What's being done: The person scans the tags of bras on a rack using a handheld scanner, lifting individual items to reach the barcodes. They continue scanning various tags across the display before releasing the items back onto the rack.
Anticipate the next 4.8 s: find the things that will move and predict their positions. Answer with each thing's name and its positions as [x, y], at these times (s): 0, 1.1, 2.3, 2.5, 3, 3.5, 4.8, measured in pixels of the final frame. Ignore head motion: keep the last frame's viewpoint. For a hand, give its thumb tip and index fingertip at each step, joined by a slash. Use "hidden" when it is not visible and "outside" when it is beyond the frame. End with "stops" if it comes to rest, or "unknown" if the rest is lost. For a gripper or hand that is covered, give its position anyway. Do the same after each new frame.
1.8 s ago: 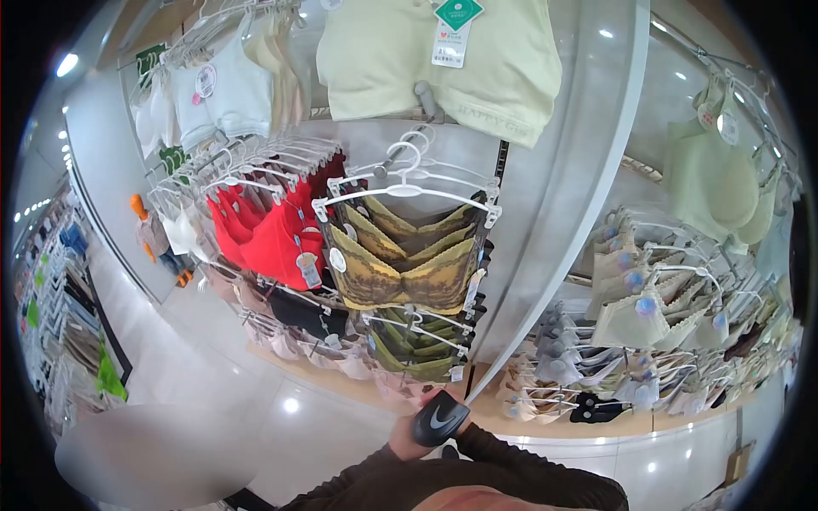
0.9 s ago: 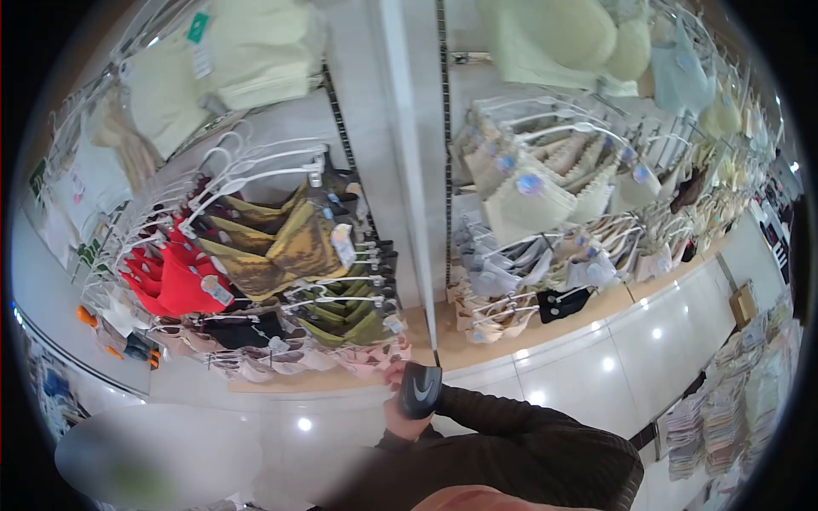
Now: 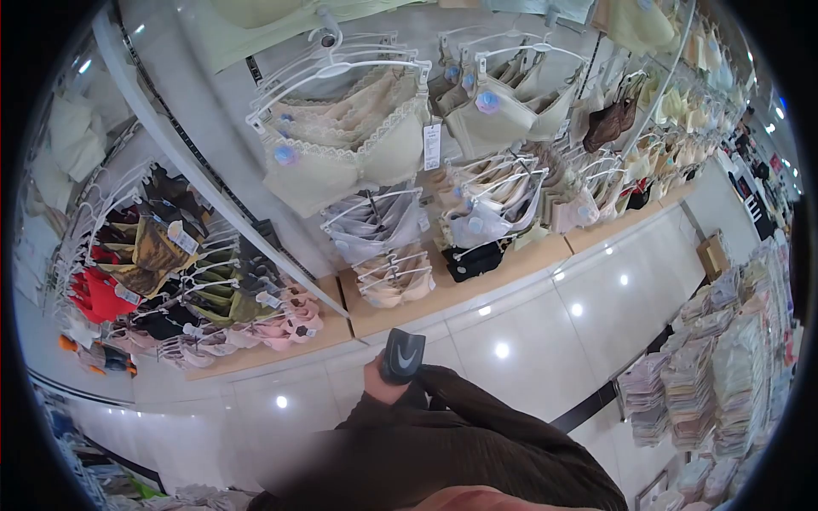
black handheld barcode scanner: [403, 355] [419, 238] [480, 235] [476, 232] [469, 192] [467, 186] [469, 225]
white barcode tag: [432, 146] [433, 128] [509, 109] stops
grey and white barcode tag: hidden hidden [422, 134] [422, 134] [440, 126] [443, 142] hidden
left hand: [412, 370]/[400, 352] [439, 261]/[429, 243] [505, 243]/[490, 240] [500, 242]/[482, 235] [492, 212]/[477, 202] [490, 205]/[479, 196] [490, 243]/[473, 227]
right hand: [394, 359]/[388, 356] [436, 152]/[434, 150] [422, 145]/[422, 129] [414, 135]/[414, 122] [442, 139]/[436, 138] [453, 159]/[437, 142] [416, 130]/[408, 142]

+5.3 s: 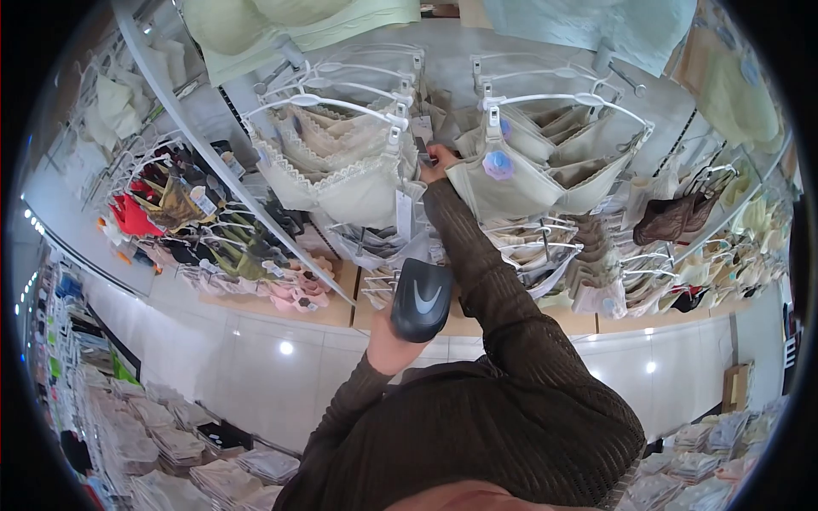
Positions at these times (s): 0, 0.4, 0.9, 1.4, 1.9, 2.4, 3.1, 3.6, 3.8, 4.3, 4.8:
black handheld barcode scanner: [421, 300] [418, 291] [424, 245] [424, 238] [423, 255] [415, 264] [428, 267] [443, 269] stops
left hand: [438, 327]/[428, 306] [435, 319]/[424, 294] [441, 273]/[434, 261] [442, 268]/[435, 254] [440, 283]/[432, 266] [433, 295]/[424, 278] [447, 299]/[438, 285] [458, 302]/[447, 276] [454, 301]/[445, 274] stops
right hand: [407, 155]/[423, 148] [432, 157]/[433, 155] [435, 187]/[433, 160] [435, 191]/[429, 161] [442, 152]/[430, 153] [415, 144]/[428, 138] [455, 144]/[453, 140] [461, 148]/[458, 142] [446, 158]/[452, 144] [453, 162]/[450, 140] [450, 161]/[435, 144]

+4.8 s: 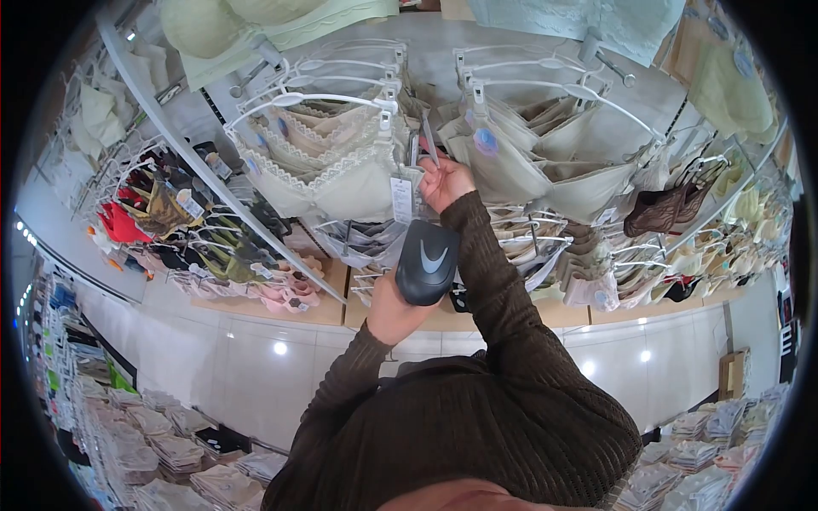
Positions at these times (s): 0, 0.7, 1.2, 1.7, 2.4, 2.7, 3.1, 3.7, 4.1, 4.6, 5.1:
black handheld barcode scanner: [427, 262] [423, 262] [430, 227] [448, 264] [441, 280] [435, 283] [430, 277] [425, 246] [417, 223] [428, 229] [415, 275]
grey and white barcode tag: hidden hidden hidden hidden hidden hidden [438, 124] [437, 129] [423, 122] [431, 127] [416, 101]
left hand: [441, 293]/[430, 267] [440, 295]/[430, 272] [446, 258]/[439, 243] [464, 297]/[451, 268] [454, 309]/[442, 275] [448, 309]/[437, 278] [443, 306]/[432, 278] [446, 274]/[439, 264] [439, 254]/[431, 243] [446, 259]/[437, 247] [432, 303]/[422, 282]
right hand: [434, 157]/[420, 139] [433, 161]/[429, 150] [447, 155]/[439, 146] [447, 150]/[443, 139] [413, 114]/[418, 100] [413, 116]/[415, 103] [434, 111]/[430, 109] [444, 130]/[431, 119] [434, 141]/[423, 122] [437, 133]/[430, 119] [424, 106]/[429, 98]

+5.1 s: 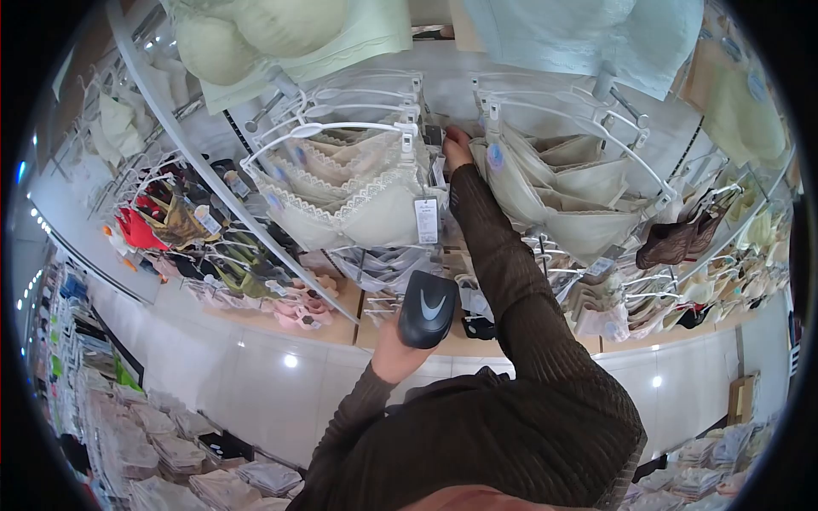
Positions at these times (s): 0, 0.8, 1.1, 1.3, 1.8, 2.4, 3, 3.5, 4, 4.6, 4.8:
black handheld barcode scanner: [427, 309] [436, 307] [438, 311] [439, 314] [432, 333] [413, 347] [401, 371] [450, 449] [488, 471] [475, 462] [436, 449]
left hand: [442, 336]/[433, 316] [449, 332]/[440, 312] [450, 336]/[442, 314] [452, 338]/[444, 318] [441, 361]/[437, 340] [419, 374]/[417, 355] [408, 403]/[406, 388] [447, 480]/[443, 455] [481, 500]/[483, 475] [460, 491]/[470, 468] [423, 482]/[428, 458]
right hand: [442, 134]/[447, 126] [459, 125]/[457, 127] [450, 134]/[451, 139] [446, 141]/[445, 144] [436, 187]/[440, 180] [428, 321]/[421, 314] [387, 416]/[380, 392] [428, 469]/[428, 458] [458, 485]/[462, 473] [442, 469]/[454, 455] [407, 463]/[417, 446]

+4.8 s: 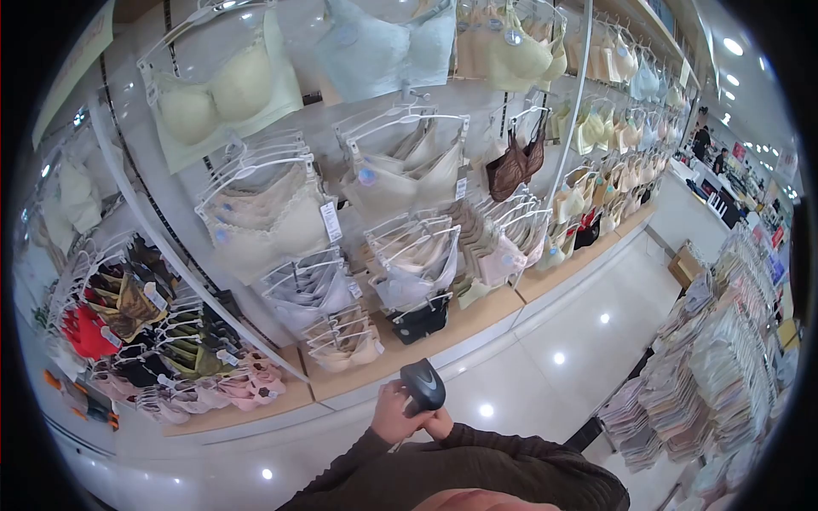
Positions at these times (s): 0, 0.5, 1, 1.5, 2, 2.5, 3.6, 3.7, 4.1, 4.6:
black handheld barcode scanner: [422, 386] [362, 412] [351, 417] [388, 359] [438, 332] [400, 308] [409, 281] [412, 280] [424, 269] [436, 265]
cream bra on white hanger: hidden hidden hidden hidden hidden [423, 6] [373, 8] [371, 8] [478, 54] [516, 102]
left hand: [430, 415]/[420, 391] [342, 428]/[337, 425] [361, 447]/[354, 430] [409, 380]/[406, 376] [460, 343]/[451, 340] [423, 317]/[412, 311] [429, 288]/[419, 281] [433, 287]/[422, 280] [445, 277]/[432, 269] [438, 270]/[437, 267]
right hand: [409, 418]/[407, 399] [356, 445]/[352, 430] [349, 454]/[343, 437] [440, 359]/[428, 328] [519, 104]/[512, 86] outside outside outside [494, 2]/[502, 8] [559, 40]/[562, 40]

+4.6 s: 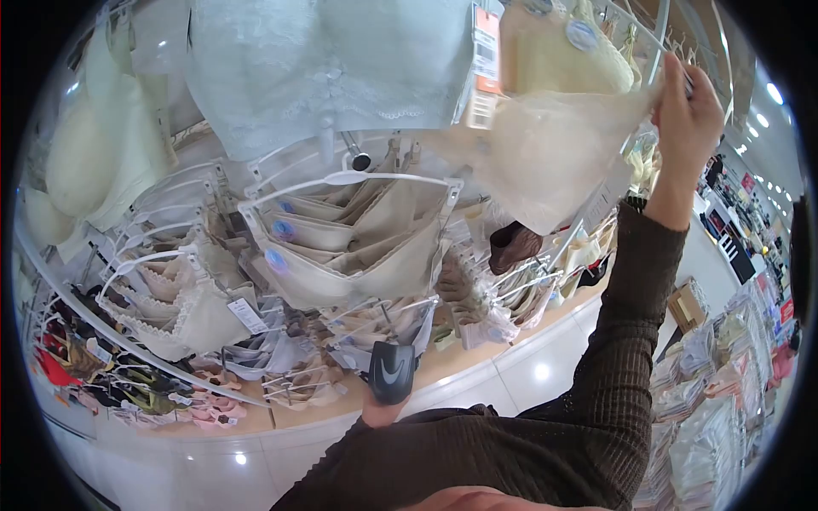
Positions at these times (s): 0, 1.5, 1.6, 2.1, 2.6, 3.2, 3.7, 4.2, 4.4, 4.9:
black handheld barcode scanner: [391, 372] [313, 411] [310, 421] [340, 383] [360, 294] [406, 260] [421, 263] [422, 268] [423, 274] [378, 315]
cream bra on white hanger: [556, 153] [392, 305] [375, 308] [350, 305] [407, 286] [342, 293] [347, 290] [346, 298] [347, 301] [324, 312]
left hand: [392, 385]/[394, 369] [345, 399]/[340, 402] [342, 406]/[338, 408] [370, 379]/[363, 368] [409, 321]/[406, 303] [437, 301]/[432, 256] [447, 302]/[441, 272] [446, 307]/[438, 273] [448, 314]/[442, 283] [416, 348]/[407, 297]
right hand: [666, 61]/[664, 61] [484, 181]/[482, 193] [461, 182]/[461, 193] [453, 217]/[437, 210] [445, 258]/[431, 259] [445, 264]/[447, 260] [460, 248]/[464, 220] [468, 207]/[463, 207] [466, 207]/[463, 212] [481, 198]/[461, 212]

